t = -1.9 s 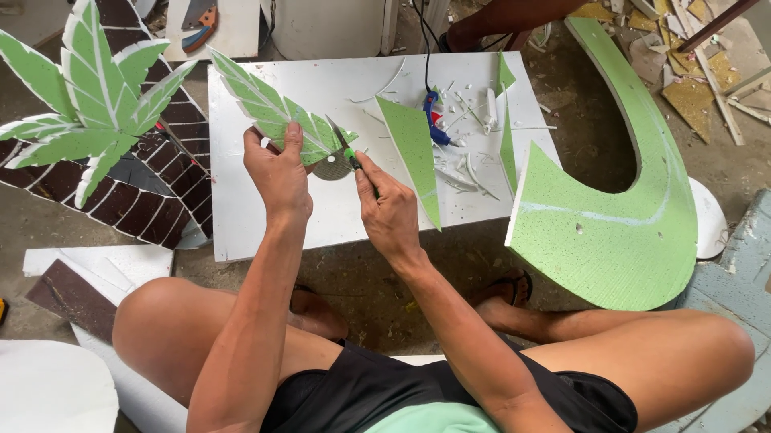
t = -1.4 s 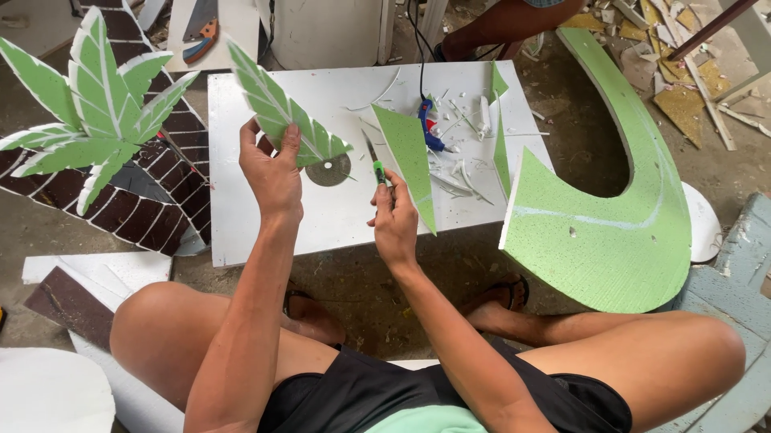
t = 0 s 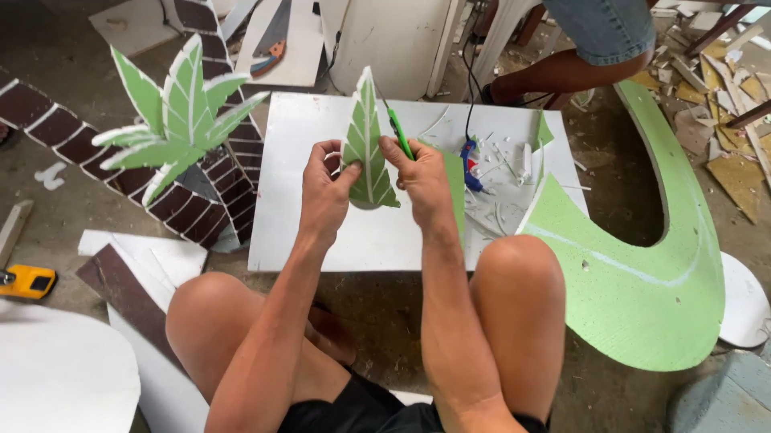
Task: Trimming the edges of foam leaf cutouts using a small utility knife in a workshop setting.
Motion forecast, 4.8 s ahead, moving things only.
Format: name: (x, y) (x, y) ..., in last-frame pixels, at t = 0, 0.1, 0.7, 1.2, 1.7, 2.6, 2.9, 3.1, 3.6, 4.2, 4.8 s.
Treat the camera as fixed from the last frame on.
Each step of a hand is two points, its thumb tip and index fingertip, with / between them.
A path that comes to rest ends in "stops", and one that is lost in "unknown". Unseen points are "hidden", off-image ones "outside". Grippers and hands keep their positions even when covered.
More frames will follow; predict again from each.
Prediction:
green foam leaf cutout: (366, 144) (367, 149) (342, 148) (346, 149) (353, 149) (351, 196) (352, 196) (354, 151) (339, 196) (343, 239) (343, 239)
green utility knife: (398, 130) (398, 134) (385, 135) (373, 149) (403, 148) (422, 154) (388, 150) (373, 143) (441, 162) (407, 176) (415, 170)
dark grinding disc: (365, 204) (365, 204) (365, 204) (365, 204) (365, 204) (365, 204) (365, 204) (365, 204) (365, 204) (375, 184) (386, 160)
left hand: (357, 162)/(348, 145) (358, 162)/(350, 149) (346, 149)/(340, 137) (343, 156)/(340, 148) (346, 156)/(344, 146) (343, 150)/(343, 139) (347, 154)/(336, 131) (350, 156)/(343, 141) (333, 156)/(335, 136) (370, 194)/(355, 170) (357, 136)/(378, 147)
right hand: (379, 137)/(382, 149) (380, 144)/(383, 153) (395, 151)/(392, 132) (392, 157)/(385, 143) (422, 158)/(417, 145) (424, 174)/(427, 147) (393, 168)/(393, 141) (387, 164)/(380, 138) (445, 174)/(442, 163) (409, 180)/(406, 174) (426, 181)/(413, 169)

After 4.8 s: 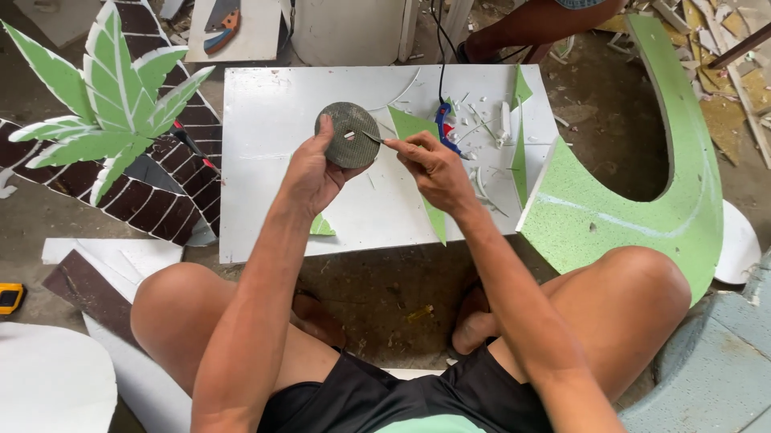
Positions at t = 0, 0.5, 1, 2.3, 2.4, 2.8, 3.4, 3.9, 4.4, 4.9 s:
green utility knife: (388, 143) (380, 139) (388, 161) hidden hidden hidden (397, 104) (359, 132) (362, 134) (362, 146)
dark grinding disc: (348, 135) (336, 140) (338, 142) (322, 125) (323, 128) (324, 124) (323, 122) (309, 127) (317, 136) (323, 136)
left hand: (321, 113)/(346, 123) (304, 121)/(340, 128) (309, 121)/(346, 130) (297, 116)/(339, 114) (298, 118)/(339, 114) (301, 114)/(342, 110) (293, 110)/(334, 112) (276, 115)/(314, 115) (277, 119)/(319, 120) (285, 119)/(327, 117)
right hand: (400, 155)/(385, 142) (410, 144)/(389, 140) (400, 163)/(374, 168) (365, 135)/(373, 161) (372, 120)/(378, 147) (370, 117)/(378, 143) (395, 97)/(392, 96) (370, 141)/(351, 132) (387, 136)/(361, 134) (389, 147)/(366, 146)

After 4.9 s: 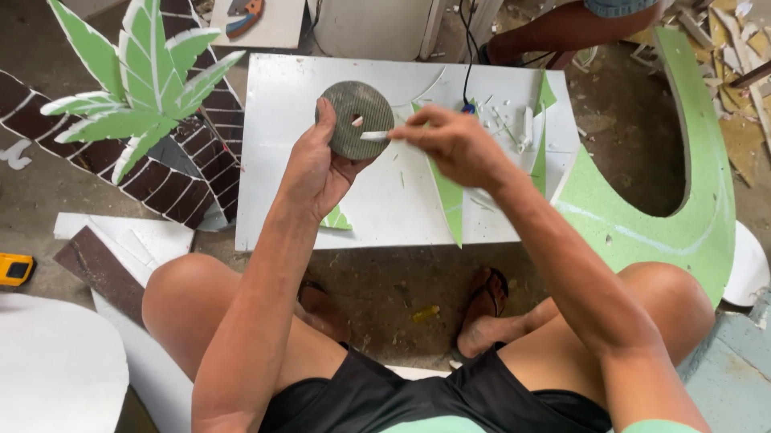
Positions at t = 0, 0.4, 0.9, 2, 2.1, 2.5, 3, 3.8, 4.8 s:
green utility knife: (388, 135) (390, 130) (430, 144) (409, 89) (402, 101) (432, 120) (465, 140) (406, 180) (393, 193)
dark grinding disc: (355, 120) (355, 118) (353, 102) (340, 110) (339, 110) (343, 119) (366, 174) (348, 170) (348, 170)
left hand: (315, 100)/(356, 102) (315, 99)/(356, 101) (311, 95)/(351, 95) (309, 102)/(349, 103) (311, 99)/(347, 102) (310, 101)/(346, 105) (361, 150)/(343, 130) (414, 370)/(386, 376) unknown
right hand: (414, 137)/(393, 134) (416, 136)/(395, 134) (423, 111)/(416, 115) (410, 89)/(409, 88) (408, 104)/(399, 91) (400, 150)/(383, 144) (459, 96)/(453, 104) (408, 187)/(400, 177) (336, 236)/(354, 221)

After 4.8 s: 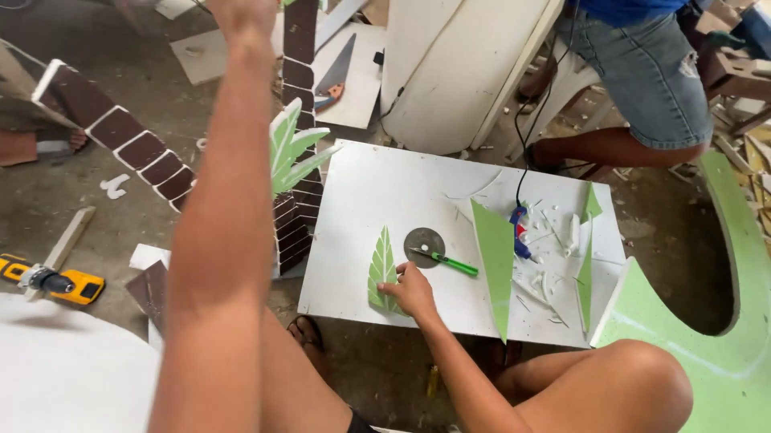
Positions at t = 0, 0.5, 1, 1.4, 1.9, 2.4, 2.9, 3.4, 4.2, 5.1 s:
green foam leaf cutout: (383, 273) outside outside outside outside outside outside outside outside (389, 157)
right hand: (384, 289)/(401, 276) outside outside outside outside outside outside outside outside (485, 211)/(489, 207)

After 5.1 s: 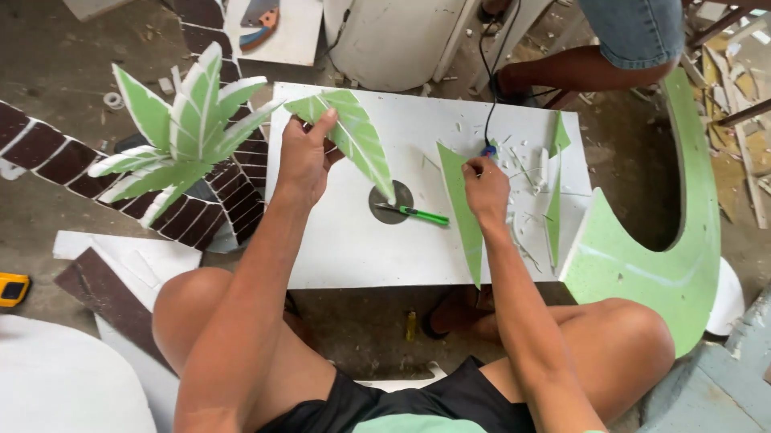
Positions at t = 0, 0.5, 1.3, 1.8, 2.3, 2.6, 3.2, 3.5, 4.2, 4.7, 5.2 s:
green foam leaf cutout: (351, 132) (347, 166) (344, 157) (345, 157) (345, 156) (345, 154) (347, 153) (348, 150) (343, 149) (345, 127) (337, 111)
green utility knife: (416, 213) (434, 199) (374, 142) (372, 138) (375, 144) (377, 149) (382, 161) (384, 164) (385, 176) (395, 211) (378, 216)
left hand: (333, 110)/(326, 108) (345, 136)/(339, 126) (347, 132)/(342, 126) (349, 133)/(344, 125) (348, 131)/(344, 124) (346, 128)/(342, 122) (346, 127)/(343, 119) (345, 123)/(341, 116) (339, 118)/(335, 113) (315, 108)/(299, 105) (305, 107)/(289, 109)
right hand: (458, 173)/(462, 169) (437, 208)/(442, 203) (386, 148)/(379, 131) (382, 144)/(374, 130) (391, 156)/(381, 140) (389, 162)/(383, 149) (392, 172)/(388, 159) (393, 174)/(390, 162) (392, 188)/(389, 170) (400, 217)/(399, 216) (391, 220)/(388, 216)

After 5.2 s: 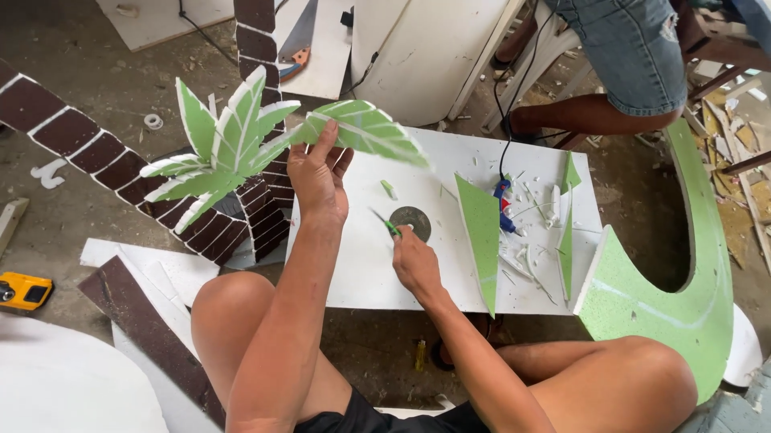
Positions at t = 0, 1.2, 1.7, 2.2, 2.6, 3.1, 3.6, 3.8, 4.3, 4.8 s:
green foam leaf cutout: (361, 129) (358, 157) stops
green utility knife: (393, 229) (386, 143) (389, 148) (387, 151) (384, 156) (390, 175) (420, 184) (413, 168) (396, 178) (396, 176)
left hand: (333, 122)/(317, 124) (357, 126)/(351, 123) (361, 127)/(353, 124) (357, 128)/(352, 124) (361, 129)/(354, 124) (354, 124)/(349, 118) (340, 119)/(330, 119) (343, 118)/(335, 119) stops
right hand: (401, 237)/(397, 233) (401, 160)/(391, 140) (404, 164)/(394, 142) (400, 167)/(393, 146) (401, 175)/(392, 154) (400, 194)/(395, 172) (430, 197)/(427, 182) (422, 183)/(419, 162) (403, 195)/(402, 173) (405, 194)/(400, 173)

